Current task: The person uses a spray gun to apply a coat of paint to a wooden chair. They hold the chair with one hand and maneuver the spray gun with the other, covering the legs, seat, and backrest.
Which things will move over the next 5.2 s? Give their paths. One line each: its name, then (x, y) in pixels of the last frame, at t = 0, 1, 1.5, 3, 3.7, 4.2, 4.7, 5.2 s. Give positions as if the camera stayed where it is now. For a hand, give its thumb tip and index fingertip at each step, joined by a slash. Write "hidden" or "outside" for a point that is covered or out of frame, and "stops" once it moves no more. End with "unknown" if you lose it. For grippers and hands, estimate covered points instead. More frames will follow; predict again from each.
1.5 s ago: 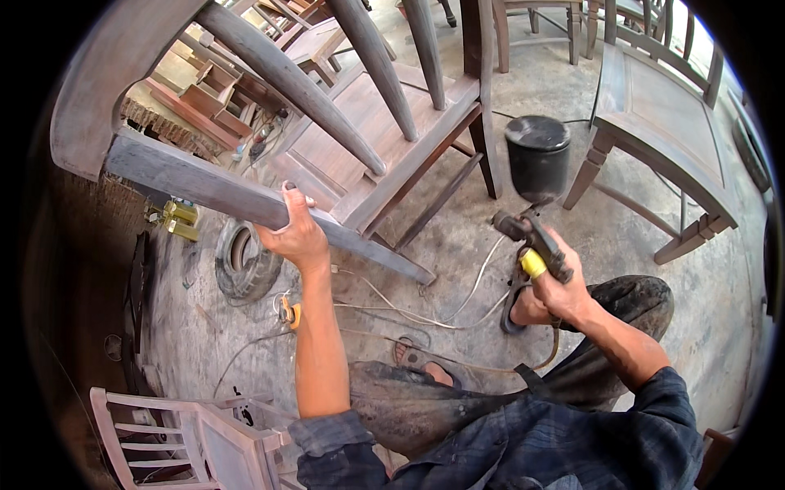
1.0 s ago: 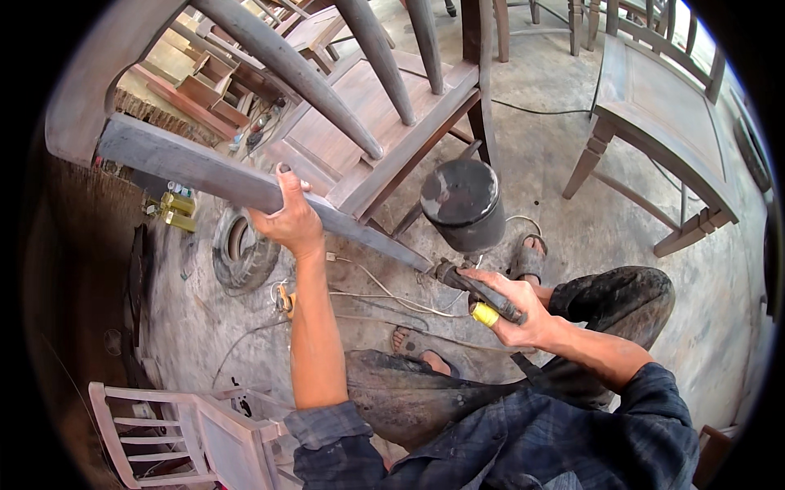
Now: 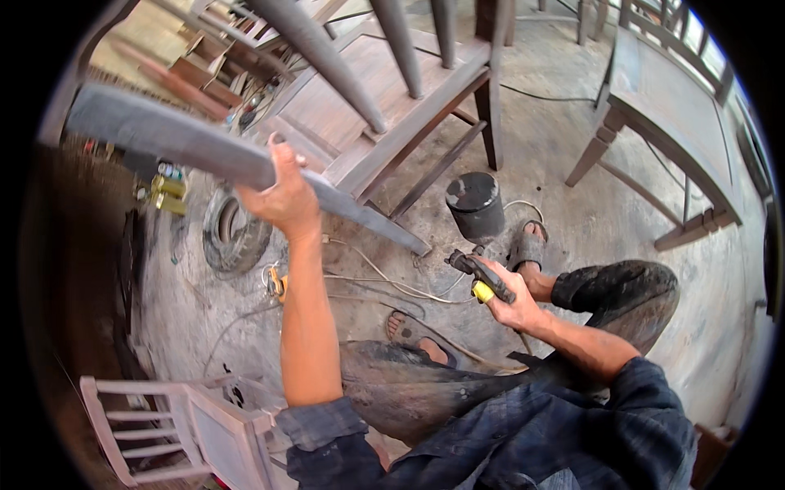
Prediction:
black spray gun with paint cup: (477, 255) (519, 163) (491, 163) (532, 168) (483, 140) (476, 137) (489, 146) (553, 152)
wooden chair with spindle back: (365, 116) (361, 117) (357, 120) (369, 118) (352, 142) (361, 137) (371, 132) (383, 126)
left hand: (279, 143)/(256, 143) (284, 145)/(272, 148) (293, 141)/(274, 147) (287, 145)/(270, 143) (225, 155)/(234, 155) unknown
right hand: (480, 291)/(471, 259) (509, 192)/(502, 172) (484, 194)/(476, 178) (514, 192)/(518, 168) (469, 161)/(480, 141) (459, 153)/(470, 135) (473, 167)/(484, 145) (533, 178)/(541, 152)

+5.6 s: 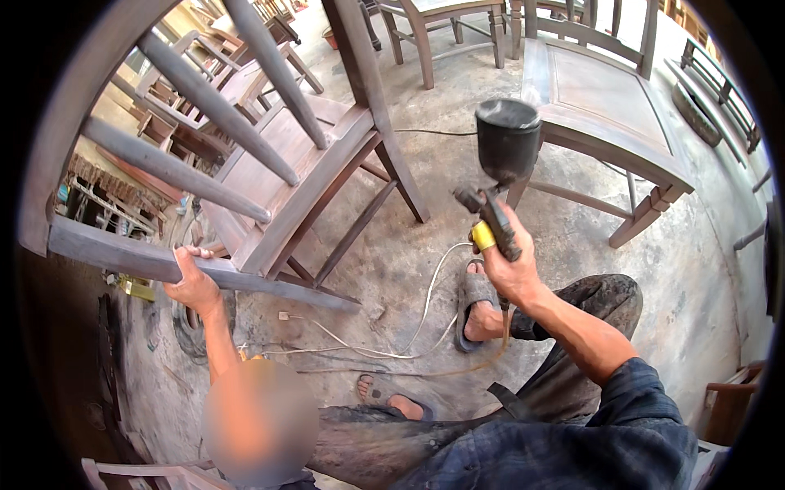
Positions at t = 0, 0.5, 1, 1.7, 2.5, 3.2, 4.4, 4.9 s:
black spray gun with paint cup: (494, 196) (478, 239) (479, 238) (528, 166) (561, 118) (614, 23) (522, 162) (484, 188)
right hand: (476, 232)/(480, 200) (470, 264)/(471, 241) (470, 262)/(472, 240) (502, 209)/(503, 168) (543, 164)/(528, 140) (596, 65)/(560, 55) (505, 197)/(497, 169) (477, 225)/(476, 192)

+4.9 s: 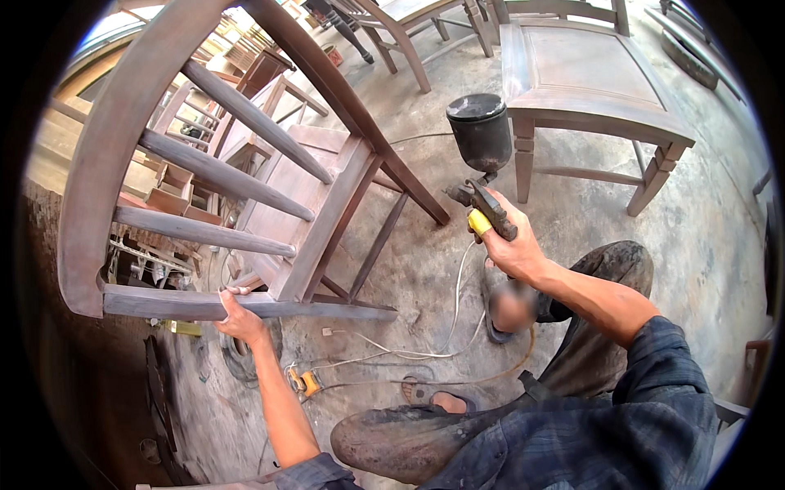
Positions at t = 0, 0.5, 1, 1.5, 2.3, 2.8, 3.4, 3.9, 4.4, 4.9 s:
black spray gun with paint cup: (481, 187) (489, 226) (481, 226) (451, 258) (398, 325) (395, 330) (410, 302) (468, 220) (461, 242) (484, 188)
left hand: (224, 288)/(231, 289) (224, 289)/(226, 289) (228, 284)/(229, 284) (252, 347)/(228, 345) (324, 364)/(321, 359) (338, 362)/(339, 361) (343, 362)/(344, 360) (346, 359)/(347, 358) stops
right hand: (481, 223)/(475, 192) (482, 248)/(481, 231) (479, 254)/(474, 232) (461, 299)/(447, 265) (419, 356)/(396, 328) (412, 359)/(391, 331) (427, 338)/(407, 306) (467, 257)/(457, 224) (468, 284)/(453, 248) (479, 231)/(471, 194)

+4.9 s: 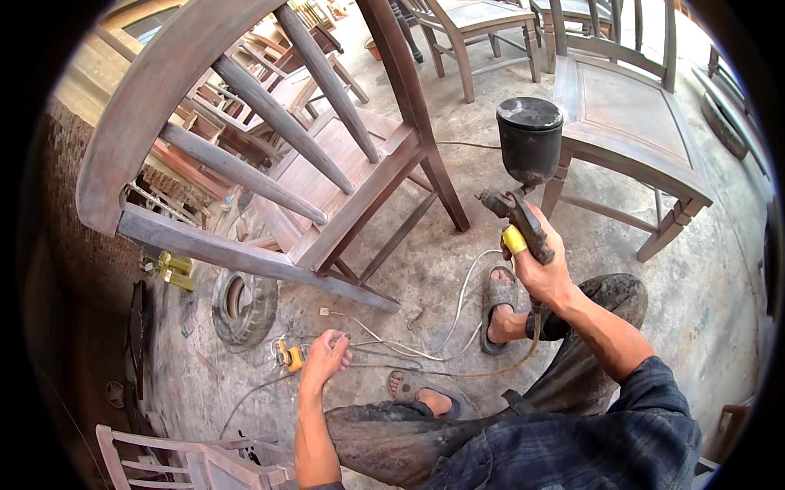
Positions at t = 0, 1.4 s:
black spray gun with paint cup: (519, 200) (511, 220)
right hand: (506, 238)/(506, 203) (502, 260)/(500, 225)

